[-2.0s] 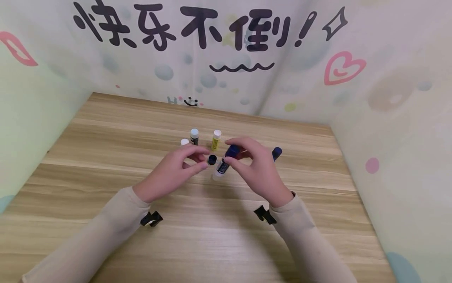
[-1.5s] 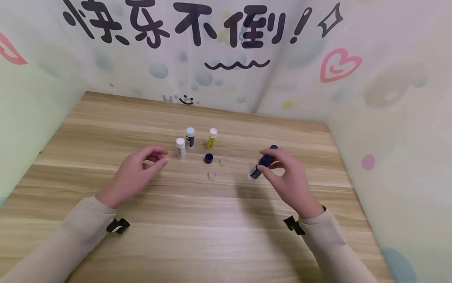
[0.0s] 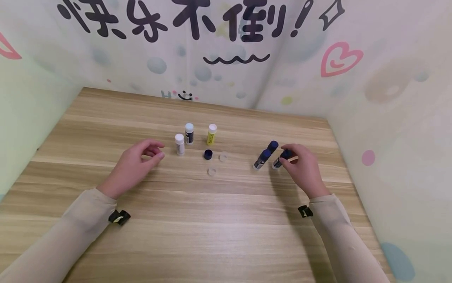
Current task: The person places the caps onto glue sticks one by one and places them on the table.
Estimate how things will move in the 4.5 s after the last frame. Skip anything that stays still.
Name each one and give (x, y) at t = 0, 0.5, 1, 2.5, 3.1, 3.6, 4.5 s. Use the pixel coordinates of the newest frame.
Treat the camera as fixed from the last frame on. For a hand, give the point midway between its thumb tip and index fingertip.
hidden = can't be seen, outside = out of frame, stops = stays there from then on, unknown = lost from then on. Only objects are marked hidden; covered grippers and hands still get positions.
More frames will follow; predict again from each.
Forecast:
white glue stick: (179, 145) (179, 145) (179, 145) (180, 144) (179, 144) (182, 144) (193, 155)
clear plastic cap: (211, 171) (211, 171) (211, 171) (214, 169) (217, 160) (219, 153) (212, 144)
left hand: (164, 150) (164, 148) (172, 144) (181, 143) (181, 143) (187, 145) (201, 155)
right hand: (279, 154) (284, 146) (244, 147) (211, 171) (213, 162) (215, 152) (212, 142)

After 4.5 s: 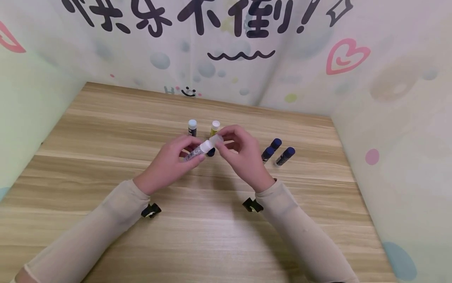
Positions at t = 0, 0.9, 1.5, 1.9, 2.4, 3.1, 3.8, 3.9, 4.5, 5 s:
white glue stick: (198, 152) (198, 153) (201, 152) (202, 152) (205, 153) (222, 156) (270, 165) (269, 165) (264, 169) (263, 170)
clear plastic cap: (217, 141) (211, 145) (211, 146) (211, 148) (214, 148) (234, 147) (280, 159) (279, 160) (270, 165) (269, 164)
left hand: (205, 152) (206, 152) (208, 154) (207, 155) (209, 156) (208, 152) (186, 146) stops
right hand: (216, 139) (209, 144) (211, 149) (211, 150) (212, 150) (233, 146) (276, 158) (274, 160) (266, 165) (265, 165)

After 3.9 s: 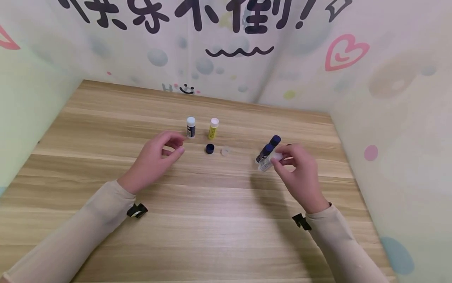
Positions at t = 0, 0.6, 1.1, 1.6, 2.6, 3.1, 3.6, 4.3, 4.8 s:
clear plastic cap: (278, 157) (269, 162) stops
dark blue cap: (210, 149) (210, 149) (210, 149) (210, 149) (206, 150) (205, 151) (205, 152) (208, 142) (210, 123)
left hand: (184, 144) (184, 145) (182, 142) (182, 132) (191, 127) (192, 127) (193, 128) (195, 127) (200, 131)
right hand: (273, 157) (265, 162) (265, 163) (253, 148) (202, 153) (201, 153) (201, 154) (202, 141) (209, 122)

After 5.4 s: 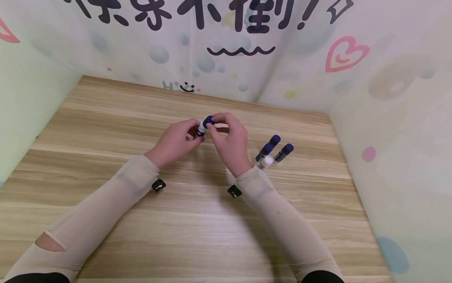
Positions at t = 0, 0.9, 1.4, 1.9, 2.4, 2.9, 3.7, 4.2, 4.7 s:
dark blue glue stick: (201, 130) (195, 132) (196, 133) (196, 135) (198, 136) (209, 138) (287, 139) (280, 156) (278, 155)
dark blue cap: (208, 122) (209, 124) (207, 127) (207, 128) (208, 128) (222, 127) (304, 132) (286, 151) (282, 151)
left hand: (204, 135) (202, 131) (203, 134) (204, 136) (205, 138) (209, 145) (203, 145) stops
right hand: (209, 122) (213, 125) (211, 127) (210, 127) (206, 128) (218, 125) (297, 130) (281, 151) (276, 150)

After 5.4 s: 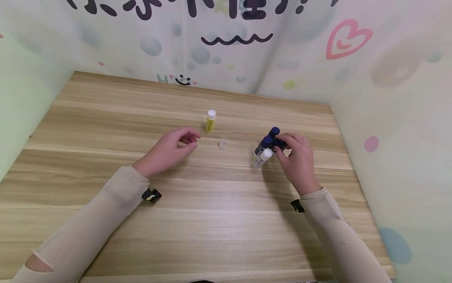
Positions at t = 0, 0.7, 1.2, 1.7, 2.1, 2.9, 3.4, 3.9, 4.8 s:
yellow glue stick: (210, 120) (210, 120) (210, 120) (210, 121) (211, 123) (209, 126) (212, 130) stops
clear plastic cap: (222, 144) (222, 144) (221, 147) (220, 150) (219, 152) (228, 123) (223, 118) (221, 120) (219, 121)
left hand: (198, 141) (198, 131) (205, 120) (210, 121) (212, 124) (212, 126) (216, 130) stops
right hand: (275, 142) (260, 140) (213, 148) (215, 149) (216, 153) (224, 121) (223, 117) (223, 117) (220, 121)

